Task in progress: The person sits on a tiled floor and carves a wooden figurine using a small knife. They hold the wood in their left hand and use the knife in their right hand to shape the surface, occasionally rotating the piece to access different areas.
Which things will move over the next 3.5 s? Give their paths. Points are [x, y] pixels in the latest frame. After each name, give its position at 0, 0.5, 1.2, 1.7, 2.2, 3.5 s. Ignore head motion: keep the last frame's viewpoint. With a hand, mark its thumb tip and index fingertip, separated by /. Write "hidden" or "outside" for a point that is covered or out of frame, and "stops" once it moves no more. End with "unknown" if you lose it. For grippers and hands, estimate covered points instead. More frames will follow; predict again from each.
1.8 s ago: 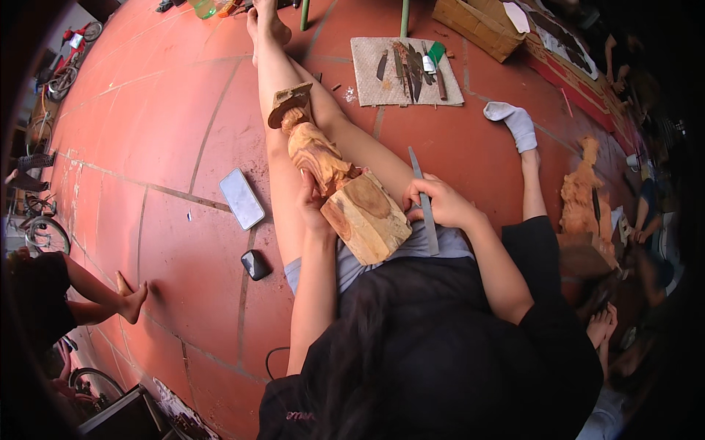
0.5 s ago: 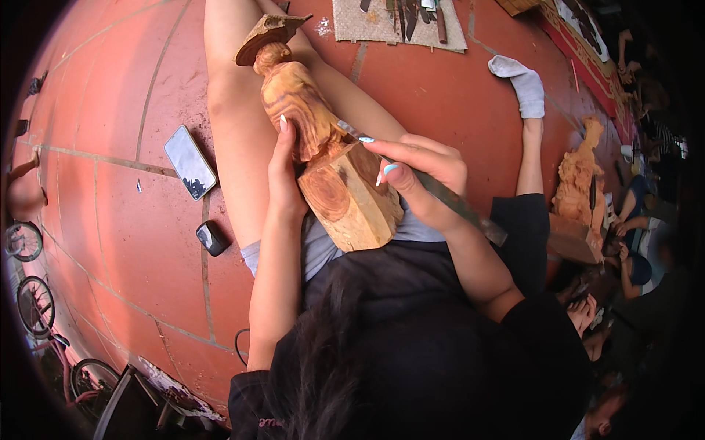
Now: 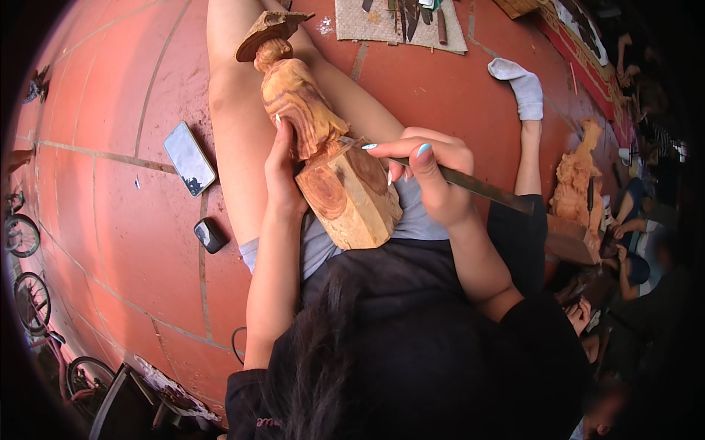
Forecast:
carved wooden figurine: [322, 145] [321, 146] [320, 144] [322, 144] [315, 142] [294, 133]
long flat metal carving knife: [441, 173] [437, 180] [431, 161] [425, 178] [416, 201] [384, 136]
left hand: [276, 120]/[311, 102] [274, 124]/[309, 105] [279, 121]/[310, 105] [283, 117]/[316, 103] [274, 124]/[307, 107] [266, 120]/[283, 100]
right hand: [419, 150]/[377, 150] [410, 164]/[372, 157] [380, 143]/[372, 140] [372, 152]/[384, 157] [369, 161]/[384, 172] [348, 127]/[368, 145]

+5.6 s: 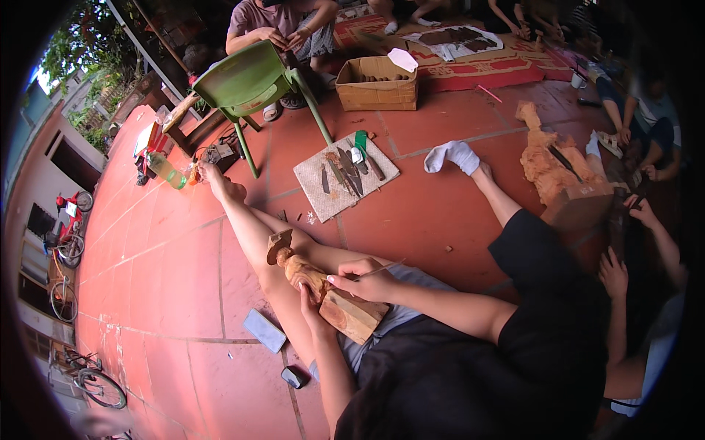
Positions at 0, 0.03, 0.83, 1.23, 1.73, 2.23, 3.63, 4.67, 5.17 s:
long flat metal carving knife: [366, 273] [365, 272] [364, 276] [363, 271] [361, 270] [317, 253] [365, 242] [351, 245] [360, 230]
right hand: [332, 281]/[345, 287] [333, 280]/[345, 285] [331, 278]/[342, 283] [332, 279]/[345, 283] [332, 275]/[347, 279] [318, 275]/[311, 277] [332, 248]/[344, 259] [330, 244]/[344, 257] [333, 240]/[345, 253]

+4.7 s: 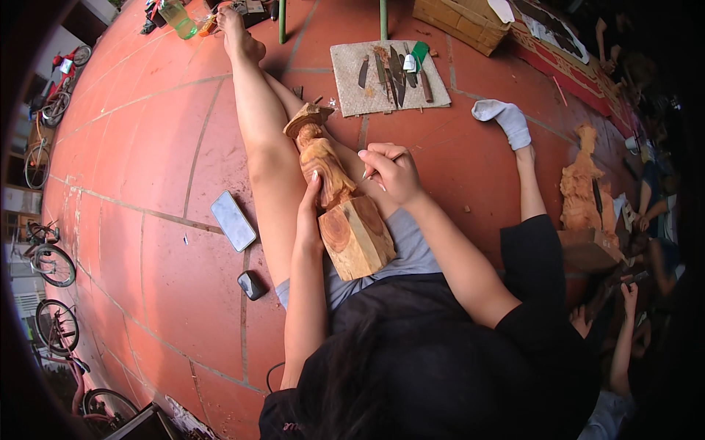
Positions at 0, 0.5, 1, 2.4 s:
long flat metal carving knife: [388, 163] [406, 149] [403, 150] [394, 161]
right hand: [363, 149]/[371, 173] [368, 146]/[375, 168] [376, 134]/[370, 162] [371, 145]/[355, 165]

